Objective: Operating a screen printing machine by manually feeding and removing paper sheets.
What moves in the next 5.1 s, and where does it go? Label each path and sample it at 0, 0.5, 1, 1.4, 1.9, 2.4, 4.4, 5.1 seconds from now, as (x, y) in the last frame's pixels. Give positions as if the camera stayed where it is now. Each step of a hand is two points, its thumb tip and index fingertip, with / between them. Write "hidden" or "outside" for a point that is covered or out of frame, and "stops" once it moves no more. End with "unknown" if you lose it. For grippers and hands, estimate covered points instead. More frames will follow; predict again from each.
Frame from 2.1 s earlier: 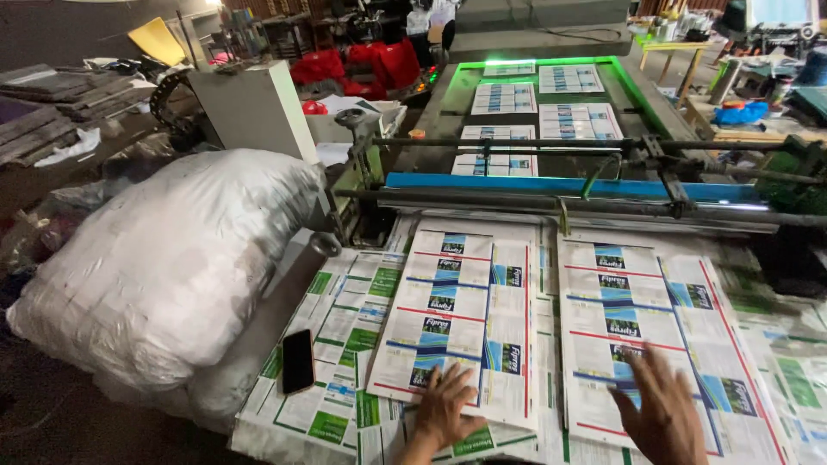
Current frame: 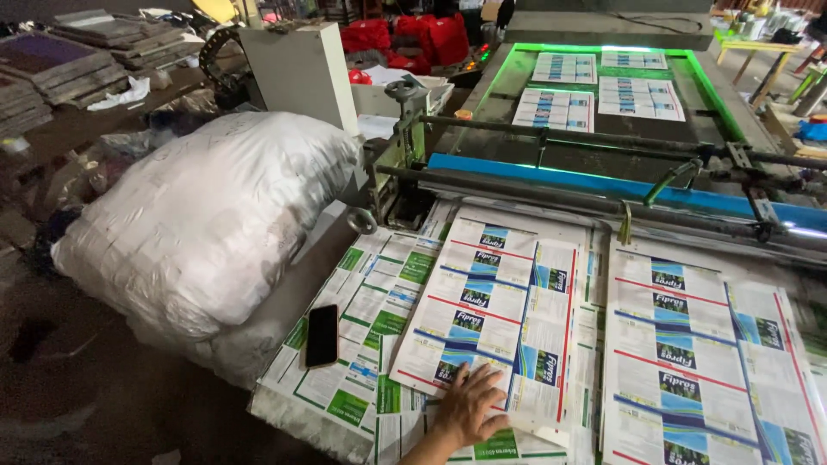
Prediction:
printed Fipros label sheet: (711, 368) (711, 368) (711, 368) (711, 368) (711, 368) (711, 368) (711, 368) (728, 364)
left hand: (510, 421)/(501, 398) (504, 409)/(500, 406) (501, 416)/(484, 412) (496, 416)/(493, 402) (492, 427)/(482, 416) (487, 422)/(477, 416) unknown

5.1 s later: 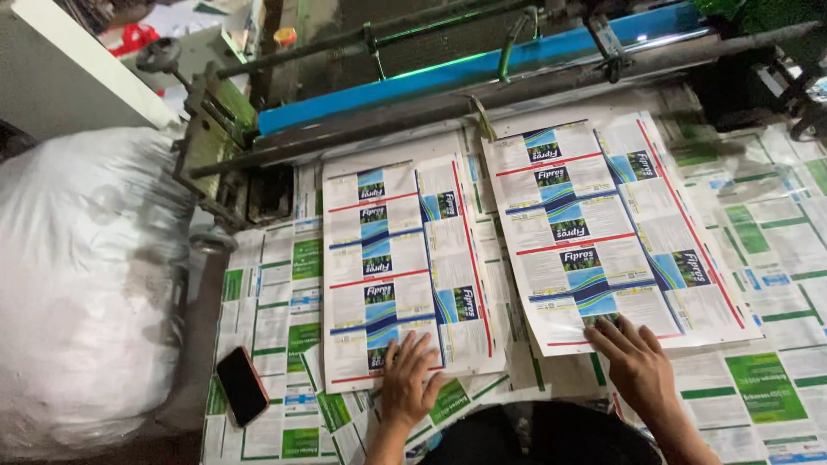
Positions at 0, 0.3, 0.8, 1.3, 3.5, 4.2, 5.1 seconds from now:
printed Fipros label sheet: (607, 226) (606, 206) (611, 201) (529, 39) stops
left hand: (440, 370)/(434, 351) (439, 374)/(434, 356) (440, 380)/(435, 365) (437, 371)/(435, 364) (436, 364)/(428, 340) (429, 391)/(419, 370) (417, 370)/(410, 352)
right hand: (615, 352)/(589, 329) (597, 324)/(577, 301) (588, 296)/(567, 266) (585, 290)/(575, 260) (630, 403)/(629, 374) (608, 378)/(607, 334) (646, 360)/(658, 310)

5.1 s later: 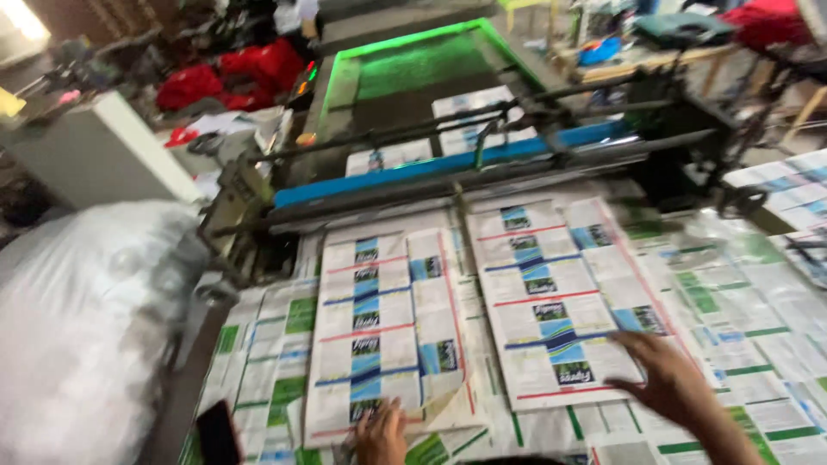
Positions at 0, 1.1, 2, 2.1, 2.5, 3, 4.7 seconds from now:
printed Fipros label sheet: (569, 291) (559, 280) (553, 256) (553, 248) (546, 239) (495, 88) (495, 88)
printed Fipros label sheet: (388, 329) (385, 316) (389, 317) (390, 317) (391, 315) (378, 303) (413, 134)
left hand: (402, 417)/(397, 398) (405, 415)/(401, 415) (404, 417)/(402, 415) (404, 417)/(403, 417) (405, 415)/(402, 416) (378, 377)/(383, 371) (401, 407)/(407, 388)
right hand: (608, 383)/(610, 335) (588, 378)/(577, 370) (585, 351)/(564, 336) (580, 345)/(560, 330) (576, 328)/(559, 304) (567, 319)/(565, 308) (577, 394)/(569, 354)

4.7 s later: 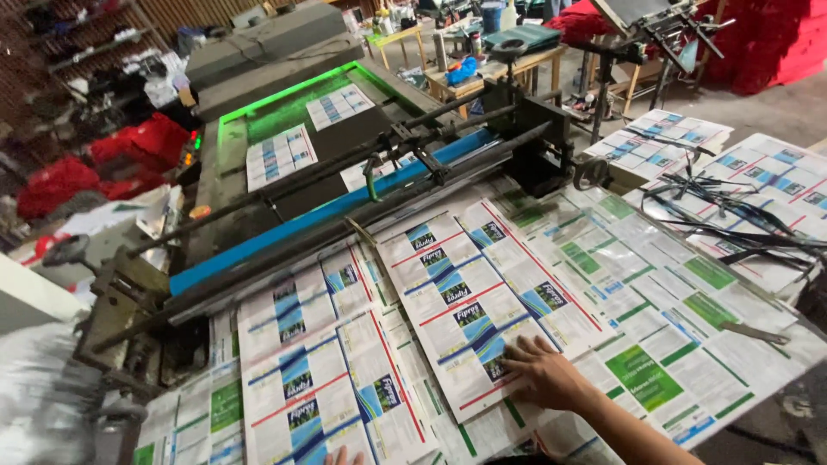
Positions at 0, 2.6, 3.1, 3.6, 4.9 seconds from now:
printed Fipros label sheet: (329, 394) (329, 394) (329, 394) (329, 361) (300, 327)
right hand: (514, 393)/(498, 357) (506, 333)/(479, 310) (503, 333)/(478, 310) (503, 332)/(479, 310) (495, 325)/(478, 311)

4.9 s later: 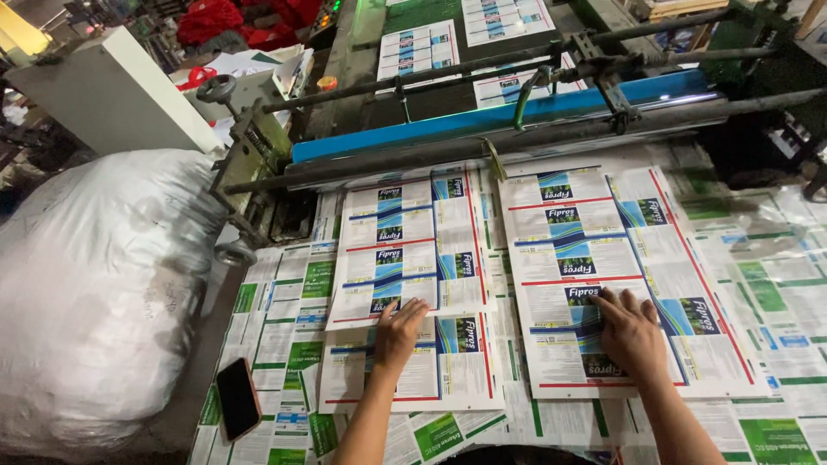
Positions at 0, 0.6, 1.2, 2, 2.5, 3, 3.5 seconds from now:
printed Fipros label sheet: (408, 243) (415, 115) stops
printed Fipros label sheet: (614, 274) (614, 274) (614, 274) (604, 268) (594, 239) (592, 223) (582, 206)
printed Fipros label sheet: (413, 364) (413, 364) (413, 364) (401, 308) (401, 300) (408, 300) (403, 310)
left hand: (413, 312)/(427, 304) (423, 382)/(426, 367) (430, 411)/(423, 389) (417, 390)/(415, 393) (416, 391)/(414, 394) (418, 394)/(414, 394) (402, 364)/(406, 364)
right hand: (610, 319)/(594, 294) (608, 325)/(595, 300) (607, 402)/(601, 363) (628, 385)/(605, 366) (602, 343)/(584, 326) (598, 323)/(587, 293) (597, 319)/(595, 302)

